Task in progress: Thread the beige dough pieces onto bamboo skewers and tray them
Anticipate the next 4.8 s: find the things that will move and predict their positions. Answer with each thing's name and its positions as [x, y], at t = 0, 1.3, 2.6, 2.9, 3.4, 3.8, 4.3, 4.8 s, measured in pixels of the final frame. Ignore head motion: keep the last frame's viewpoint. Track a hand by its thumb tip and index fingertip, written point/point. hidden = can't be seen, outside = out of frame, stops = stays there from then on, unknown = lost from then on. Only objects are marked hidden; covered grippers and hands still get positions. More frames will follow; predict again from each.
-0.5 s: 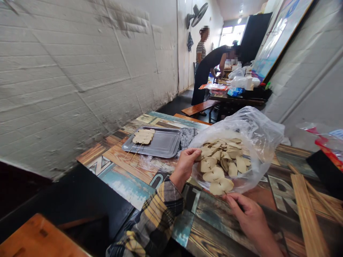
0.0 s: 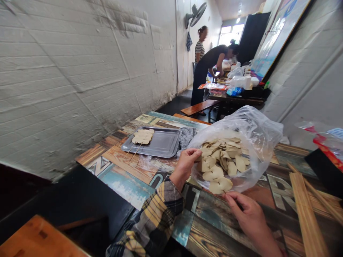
bamboo skewer with beige dough pieces: [214, 176] [213, 171] [153, 142] [152, 140] [150, 140] [145, 143] [147, 140] [147, 140]
right hand: [227, 196]/[222, 199] [225, 196]/[221, 196] [154, 152]/[154, 157] [144, 148]/[147, 149] [139, 150]/[142, 151] [135, 154]/[136, 158] [137, 167]/[133, 172] [267, 209]/[257, 203]

